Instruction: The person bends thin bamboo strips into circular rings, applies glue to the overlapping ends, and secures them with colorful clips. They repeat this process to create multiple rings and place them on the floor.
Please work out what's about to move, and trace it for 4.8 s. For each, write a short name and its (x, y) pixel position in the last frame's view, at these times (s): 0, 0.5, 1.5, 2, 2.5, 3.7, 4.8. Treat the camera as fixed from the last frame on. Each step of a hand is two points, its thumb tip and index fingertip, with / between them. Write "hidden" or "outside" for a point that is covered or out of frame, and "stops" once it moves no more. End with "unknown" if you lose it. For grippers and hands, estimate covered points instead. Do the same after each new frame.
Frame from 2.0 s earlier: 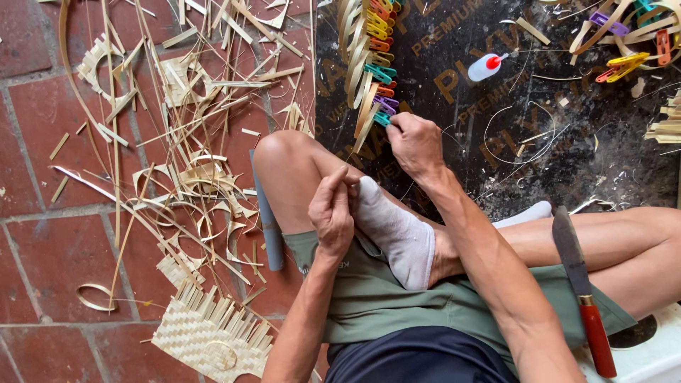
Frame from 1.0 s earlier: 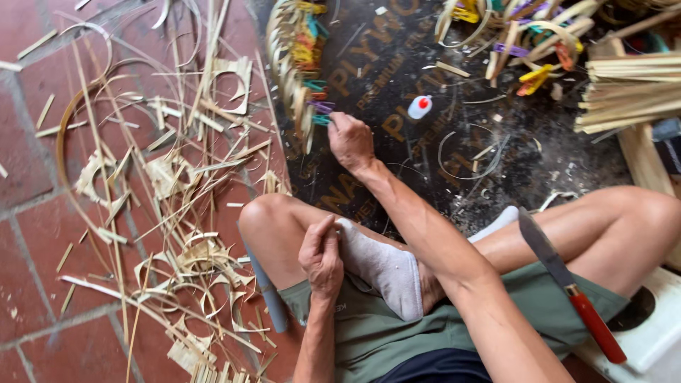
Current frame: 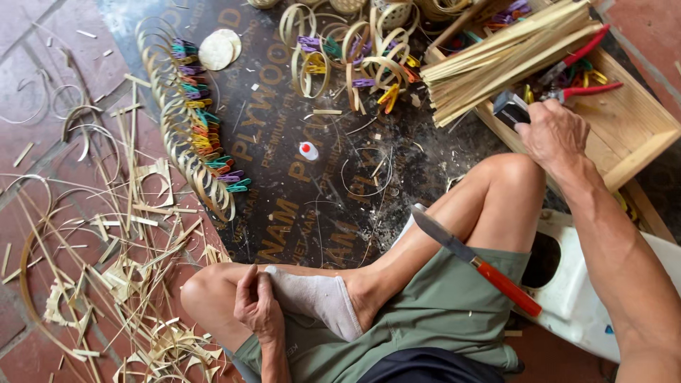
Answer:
small black box: (513, 110) (550, 111) (623, 164) (606, 147) (615, 159) hidden hidden
bundle of bamboo strips: (509, 59) (509, 59) (509, 59) (509, 59) (509, 59) (505, 72) outside
left hand: (261, 276)/(253, 268) (261, 275)/(253, 268) (245, 287)/(240, 279) (247, 284)/(239, 274) (252, 277)/(244, 266) (250, 283)/(247, 274) (255, 281)/(251, 274)
right hand: (516, 127)/(531, 120) (568, 118)/(579, 129) (643, 170)/(643, 169) (633, 159)/(626, 162) (635, 186)/(637, 183) (516, 103)/(517, 60) outside

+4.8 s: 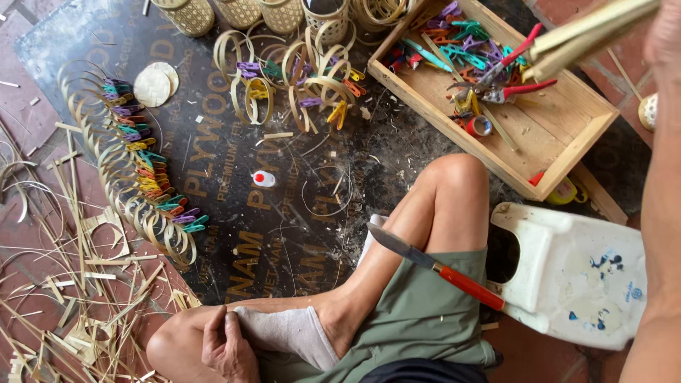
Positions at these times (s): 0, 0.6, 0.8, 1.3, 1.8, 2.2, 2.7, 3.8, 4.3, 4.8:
bundle of bamboo strips: (606, 30) (638, 62) (594, 87) (601, 100) (595, 104) (590, 107) (498, 151) stops
glue bottle with red cap: (263, 179) (263, 179) (263, 179) (263, 179) (263, 179) (263, 179) (263, 179) (527, 88) (512, 102) (496, 103)
left hand: (230, 313)/(224, 306) (229, 309)/(224, 301) (229, 309)/(223, 302) (223, 319)/(216, 311) (225, 319)/(218, 309) (229, 313)/(222, 306) (231, 305)/(226, 296) (238, 307)/(230, 301) (241, 304)/(233, 297) (246, 288)/(241, 282)
right hand: (642, 12)/(647, 1) (607, 75)/(609, 69) (605, 81)/(603, 81) (572, 98)/(570, 106) unknown

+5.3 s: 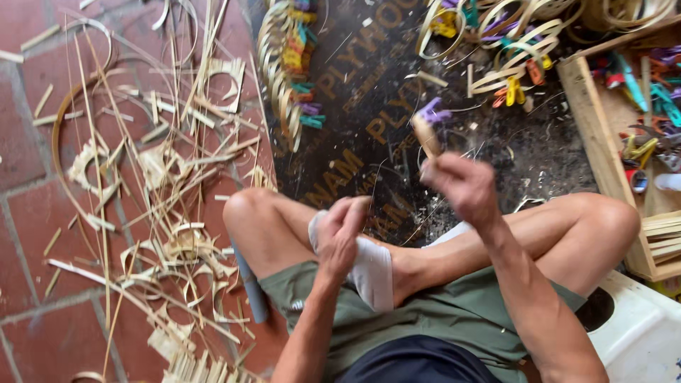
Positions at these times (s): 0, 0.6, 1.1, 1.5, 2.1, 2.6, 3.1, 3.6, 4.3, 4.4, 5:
bamboo ring: (426, 136) (388, 192) (402, 205) (401, 193) (392, 180) (415, 164) (412, 175) (388, 175) (381, 168) (384, 164) hidden
purple clip: (433, 112) (399, 212) (455, 208) (572, 126) (612, 119) stops
bamboo ring: hidden hidden hidden hidden (516, 57) (431, 156) (430, 180) (403, 171) (403, 162) hidden hidden
yellow clip: (513, 91) (513, 91) (513, 91) (513, 91) (474, 142) (444, 181) (490, 184) (618, 103) stops
bamboo ring: hidden hidden hidden hidden hidden (514, 72) (514, 72) (511, 71) (420, 155) (412, 159) (412, 174)
orange clip: hidden hidden hidden hidden hidden (500, 100) (500, 100) (497, 102) (433, 170) (433, 169) (636, 106)
left hand: (351, 203)/(364, 202) (390, 217)/(390, 226) (394, 224)/(399, 229) (390, 206)/(399, 207) (388, 195)/(394, 198) (432, 192)/(434, 181) (424, 196)/(426, 203) (405, 184)/(411, 182) (425, 185)/(428, 178) (424, 184)/(430, 179) (406, 183)/(413, 184)
right hand: (435, 168)/(429, 166) (419, 219)/(415, 198) (466, 212)/(458, 205) (576, 134)/(577, 130) (494, 68)/(489, 80) (432, 167)/(428, 163) (500, 185)/(496, 182) (520, 79)/(523, 73) (431, 172)/(423, 166) (455, 161)/(442, 149) (609, 103)/(630, 100)

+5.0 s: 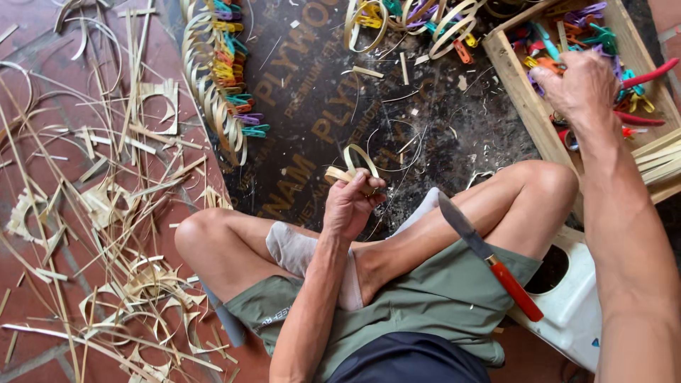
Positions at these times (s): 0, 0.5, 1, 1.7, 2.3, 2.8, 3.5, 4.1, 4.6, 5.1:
orange clip: (549, 66) (566, 81) stops
bamboo ring: (452, 36) (463, 32) (379, 155) (370, 161) hidden hidden hidden hidden hidden hidden
orange clip: (462, 51) (448, 61) (392, 168) hidden hidden hidden hidden hidden hidden hidden
bamboo ring: hidden hidden (455, 17) (455, 17) (438, 90) (392, 162) (359, 155) hidden hidden hidden
yellow clip: hidden hidden (466, 35) (466, 35) (436, 114) (397, 177) (572, 47) stops
bamboo ring: hidden hidden hidden hidden (466, 28) (466, 28) (467, 25) (388, 154) (408, 183) hidden
purple clip: hidden hidden hidden hidden (448, 49) (448, 49) (451, 50) (400, 175) (421, 190) hidden
left hand: (358, 173)/(365, 172) (355, 168)/(362, 163) (381, 177)/(386, 176) (357, 173)/(365, 172) (372, 172)/(377, 164) (390, 183)/(397, 186) (365, 177)/(374, 168) (390, 178)/(394, 176) (398, 197)/(400, 203) (376, 180)/(377, 174)
right hand: (527, 67)/(544, 61) (451, 58)/(449, 62) (401, 161)/(389, 161) (509, 51)/(523, 51) (445, 110)/(439, 108) (413, 175)/(405, 175) (453, 54)/(464, 63) (408, 171)/(396, 170) (431, 188)/(421, 189) (443, 58)/(456, 54)

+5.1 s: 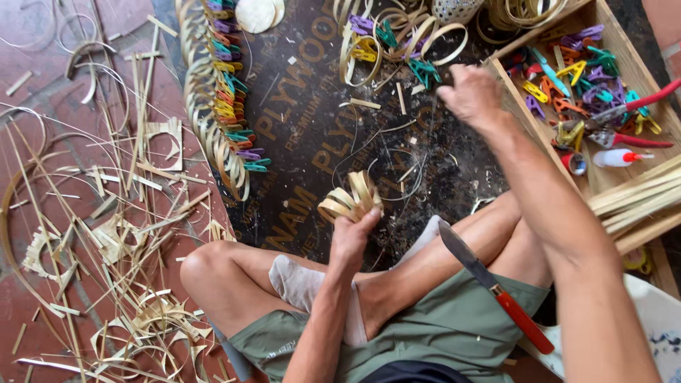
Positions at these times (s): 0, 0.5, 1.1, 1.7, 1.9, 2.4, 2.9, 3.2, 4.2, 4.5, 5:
bamboo ring: (444, 44) (461, 46) (373, 198) (326, 210) (314, 222) (319, 223) (352, 193) (339, 202) (331, 167) hidden hidden
teal clip: (427, 71) (455, 81) (396, 218) (495, 131) (484, 149) (461, 190) (461, 190) hidden hidden hidden hidden
bamboo ring: hidden (422, 42) (422, 42) (422, 42) (422, 42) (444, 53) (385, 193) (362, 207) (333, 166) hidden hidden
teal clip: hidden (415, 72) (415, 72) (415, 72) (415, 72) (426, 89) (398, 215) (434, 185) hidden hidden hidden
bamboo ring: hidden hidden hidden hidden hidden (360, 59) (360, 59) (360, 59) (360, 59) (377, 40) (393, 182)
yellow clip: (364, 50) (364, 50) (364, 50) (364, 50) (364, 50) (364, 50) (364, 50) (364, 50) (364, 50) (376, 38) (388, 206)
left hand: (378, 208)/(379, 201) (337, 194)/(335, 194) (369, 235)/(365, 221) (330, 226)/(341, 230) (334, 217)/(351, 221) (356, 219)/(359, 212) (382, 216)/(384, 216) (361, 225)/(360, 225) (347, 188)/(347, 182) (363, 194)/(350, 183) (364, 208)/(381, 211)
right hand: (441, 84)/(454, 79) (462, 71)/(461, 76) (412, 213)/(401, 211) (486, 147)/(491, 132) (482, 94)/(498, 77) (427, 90)/(423, 88) (406, 207)/(391, 210) (439, 198)/(436, 192) (417, 62)/(410, 56) (381, 62)/(384, 76) (428, 163)/(414, 174)

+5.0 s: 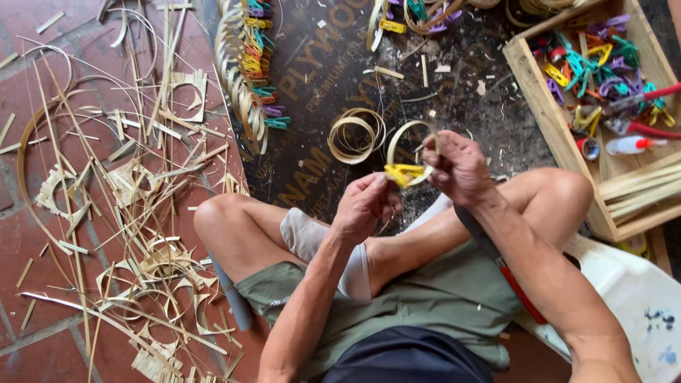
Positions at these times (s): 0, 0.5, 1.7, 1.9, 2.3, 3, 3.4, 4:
bamboo ring: (411, 149) (383, 170) (353, 146) hidden hidden hidden hidden hidden
yellow clip: (403, 173) (398, 186) (469, 120) stops
bamboo ring: (377, 26) (377, 26) (404, 75) (411, 156) (390, 190) (346, 136) (345, 146) hidden
yellow clip: (393, 27) (393, 27) (393, 102) (406, 191) (401, 204) (463, 87) stops
bamboo ring: hidden hidden hidden hidden hidden hidden (442, 20) (392, 166)
teal clip: (416, 7) (416, 7) (416, 7) (416, 7) (416, 7) (416, 7) outside (405, 187)
left hand: (379, 174)/(395, 180) (384, 197)/(387, 195) (350, 164)/(343, 145) (386, 190)/(385, 171) (391, 205)/(381, 208) (367, 163)/(359, 157) (365, 163)/(363, 159) (396, 195)/(397, 199)
right hand: (446, 135)/(431, 145) (407, 189)/(392, 174) (396, 104)/(388, 104) (408, 183)/(396, 184) (398, 212)/(387, 209) (450, 64)/(456, 50) (449, 34)/(450, 40) (424, 182)/(408, 176)

